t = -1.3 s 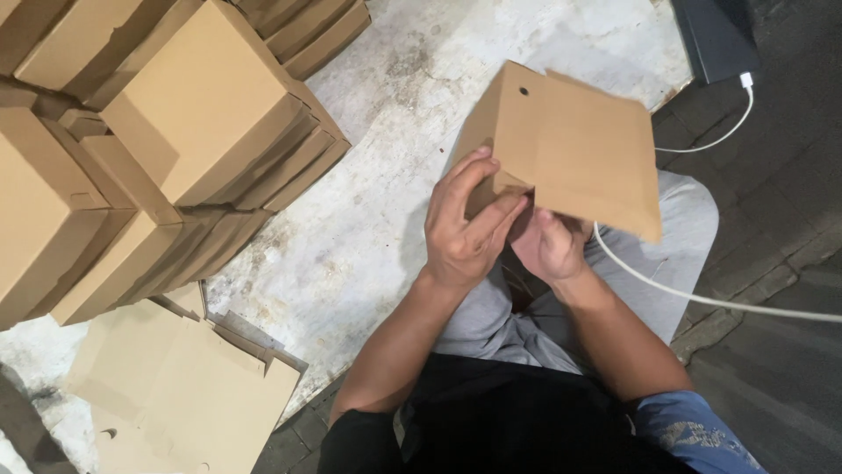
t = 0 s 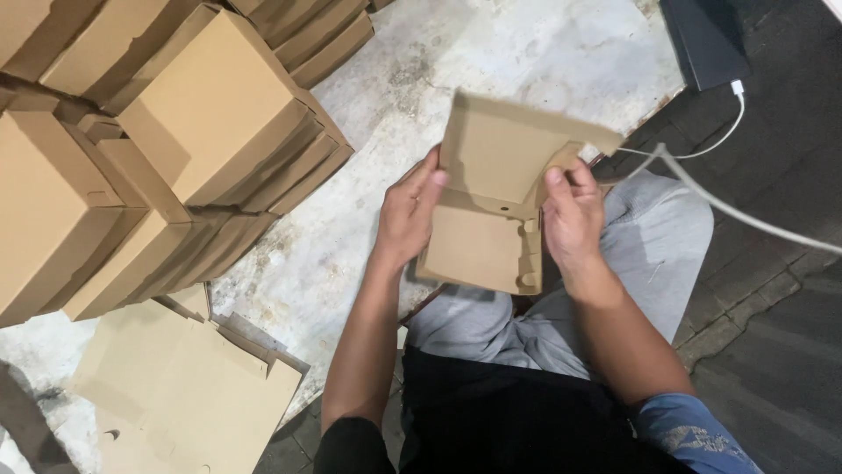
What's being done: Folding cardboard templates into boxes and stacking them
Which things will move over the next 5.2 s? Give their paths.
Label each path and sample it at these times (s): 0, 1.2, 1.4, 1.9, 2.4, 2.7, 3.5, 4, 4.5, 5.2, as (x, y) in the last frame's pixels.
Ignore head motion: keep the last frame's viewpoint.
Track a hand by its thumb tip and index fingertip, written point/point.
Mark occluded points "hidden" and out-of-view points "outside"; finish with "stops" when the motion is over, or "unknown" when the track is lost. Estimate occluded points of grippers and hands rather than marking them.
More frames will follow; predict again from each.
brown cardboard box with hinged lid: (503, 195) (474, 173) (466, 166) (466, 166) (465, 165) (464, 168) (464, 169) (465, 169) (471, 167) (462, 196)
left hand: (433, 172)/(443, 154) (500, 210)/(501, 210) (513, 203)/(511, 207) (518, 206)/(517, 213) (523, 206)/(517, 214) (521, 206)/(520, 211) (518, 217)/(519, 210) (519, 211)/(516, 198) (519, 218)/(520, 211) (516, 202)/(497, 202)
right hand: (556, 172)/(554, 159) (526, 211)/(533, 207) (541, 202)/(545, 199) (529, 210)/(536, 208) (529, 211)/(536, 208) (532, 208)/(536, 206) (530, 211)/(535, 209) (526, 211)/(533, 209) (526, 217)/(531, 213) (513, 220)/(522, 202)

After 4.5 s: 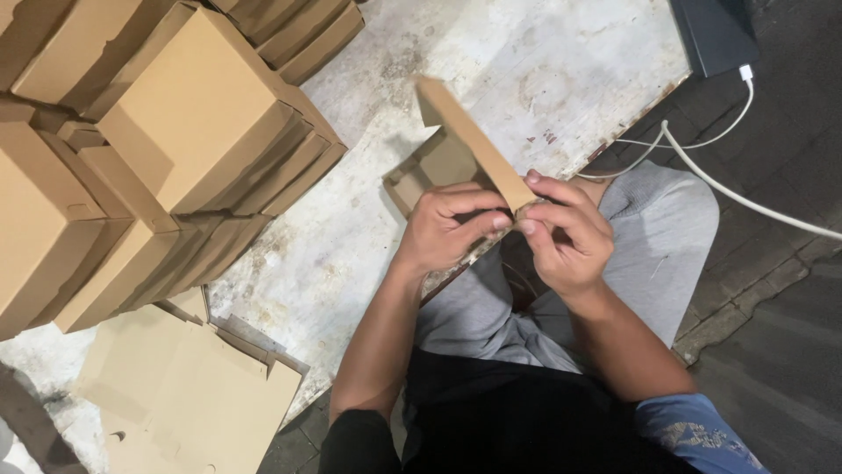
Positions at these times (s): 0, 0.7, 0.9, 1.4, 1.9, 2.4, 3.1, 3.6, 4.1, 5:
brown cardboard box with hinged lid: (463, 165) (456, 194) (494, 206) (480, 163) (520, 132) (526, 125) (529, 127) (529, 127) (516, 138) (484, 144)
left hand: (514, 217)/(514, 210) (511, 198)/(492, 199) (458, 184)/(424, 185) (418, 176)/(415, 175) (493, 206)/(494, 204) (509, 206)/(505, 205) (511, 203)/(510, 202) (514, 209)/(517, 205) (471, 194)/(473, 189) (443, 199)/(438, 184)
right hand: (522, 216)/(527, 211) (508, 218)/(517, 200) (572, 184)/(571, 168) (568, 196)/(583, 177) (530, 204)/(539, 196) (521, 206)/(528, 201) (521, 202)/(526, 200) (521, 207)/(522, 203) (494, 230)/(498, 188) (479, 222)/(504, 169)

